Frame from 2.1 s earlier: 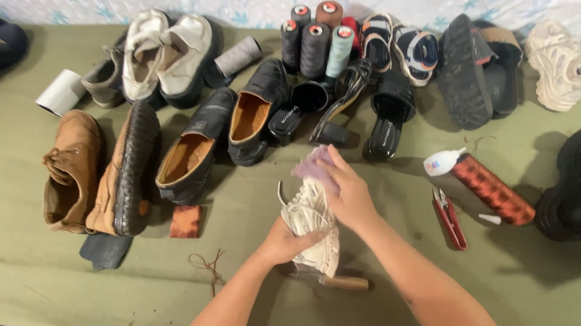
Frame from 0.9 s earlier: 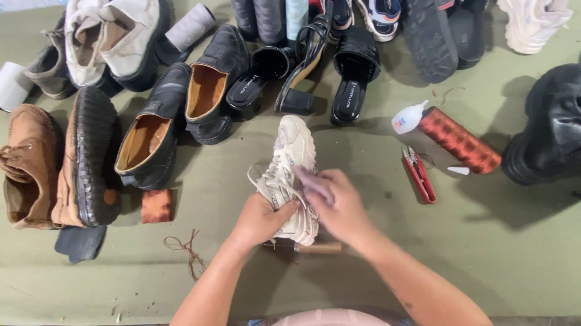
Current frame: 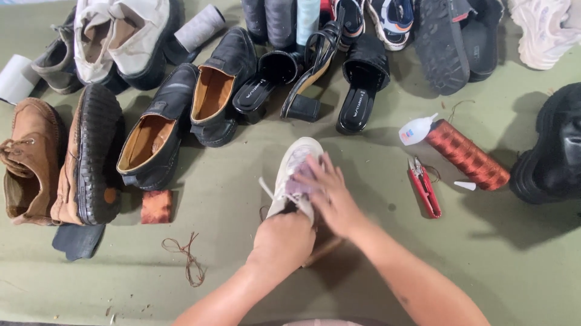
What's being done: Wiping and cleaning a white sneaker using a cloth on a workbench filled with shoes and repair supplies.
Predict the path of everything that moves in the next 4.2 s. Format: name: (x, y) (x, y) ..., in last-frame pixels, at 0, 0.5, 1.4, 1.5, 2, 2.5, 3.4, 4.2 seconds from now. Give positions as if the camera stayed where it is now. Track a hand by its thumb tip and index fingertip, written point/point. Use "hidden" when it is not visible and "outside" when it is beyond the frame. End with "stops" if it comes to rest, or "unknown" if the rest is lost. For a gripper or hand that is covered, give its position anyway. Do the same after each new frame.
white chunky sneaker: (296, 186) (294, 189) (299, 187) (298, 187) (298, 192) (298, 187) (262, 185) (284, 195)
purple cloth: (302, 179) (304, 158) (307, 169) (301, 168) (307, 136) (305, 135) (342, 153) (330, 167)
left hand: (306, 230)/(296, 222) (302, 243)/(304, 228) (313, 242)/(313, 223) (315, 231)/(313, 218) (311, 226)/(309, 222) (312, 222)/(304, 229) (268, 222)/(266, 198) (283, 237)/(251, 205)
right hand: (311, 190)/(295, 174) (302, 155)/(288, 152) (298, 171)/(285, 167) (289, 170)/(289, 175) (307, 135)/(305, 146) (304, 137)/(303, 136) (336, 143)/(332, 142) (329, 187)/(341, 149)

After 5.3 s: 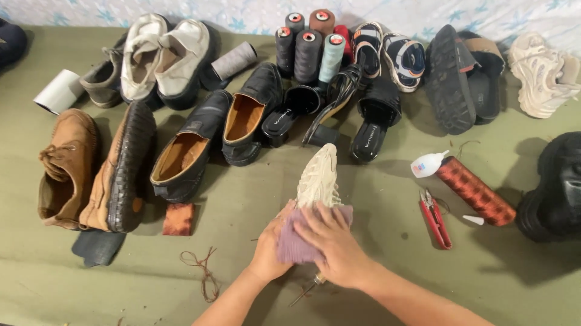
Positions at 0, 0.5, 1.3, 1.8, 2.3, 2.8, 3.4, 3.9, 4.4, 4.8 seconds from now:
white chunky sneaker: (317, 195) (311, 203) (314, 203) (317, 196) (319, 193) (313, 207) (322, 191) (317, 197) (320, 196) (322, 198)
purple cloth: (304, 235) (309, 187) (314, 196) (318, 239) (305, 234) (310, 156) (303, 222) (321, 214) (316, 239) (334, 261)
left hand: (304, 244)/(298, 210) (314, 245)/(291, 205) (316, 245)/(299, 208) (295, 251)/(293, 203) (300, 249)/(296, 209) (312, 243)/(290, 200) (301, 246)/(299, 237) (317, 251)/(293, 201) (303, 255)/(295, 205) (299, 247)/(297, 212)
right hand: (316, 252)/(295, 223) (317, 198)/(303, 170) (310, 205)/(299, 185) (338, 237)/(315, 215) (299, 254)/(290, 229) (301, 157)/(300, 139) (299, 241)/(287, 219) (325, 229)/(312, 212) (314, 254)/(304, 231) (333, 257)/(313, 256)

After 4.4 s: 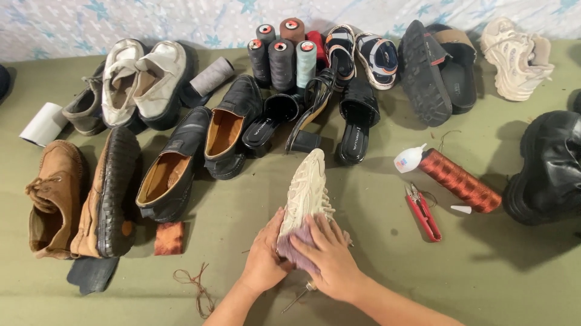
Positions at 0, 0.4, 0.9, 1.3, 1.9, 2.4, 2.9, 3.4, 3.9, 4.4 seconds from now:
white chunky sneaker: (305, 201) (307, 204) (306, 214) (309, 221) (315, 218) (310, 222) (287, 200) (291, 186) (290, 201) (341, 237)
purple cloth: (304, 245) (321, 267) (340, 227) (347, 230) (378, 190) (310, 171) (304, 210) (352, 187) (334, 225) (385, 224)
left hand: (294, 262)/(281, 213) (290, 254)/(282, 220) (296, 249)/(281, 213) (314, 243)/(268, 183) (324, 234)/(290, 197) (317, 249)/(293, 200) (301, 232)/(268, 184) (298, 212)/(269, 168) (295, 228)/(262, 183) (355, 274)/(340, 254)
right hand: (303, 260)/(291, 238) (319, 262)/(299, 262) (328, 240)/(324, 210) (333, 218)/(330, 183) (366, 204)/(396, 139) (304, 176)/(336, 198) (307, 221)/(301, 194) (346, 196)/(349, 163) (331, 237)/(323, 208) (377, 282)/(370, 240)

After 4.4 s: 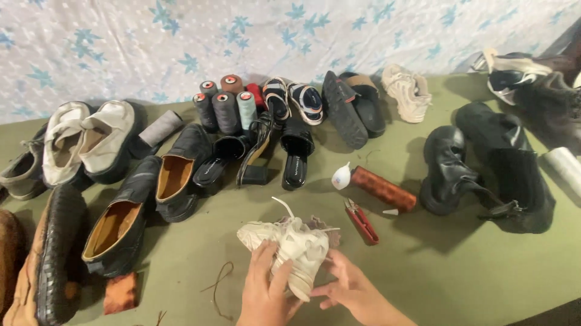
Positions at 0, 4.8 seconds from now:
white chunky sneaker: (289, 250) (389, 98)
white chunky sneaker: (407, 92) (419, 90)
right hand: (322, 283)/(316, 250) (386, 89)/(401, 71)

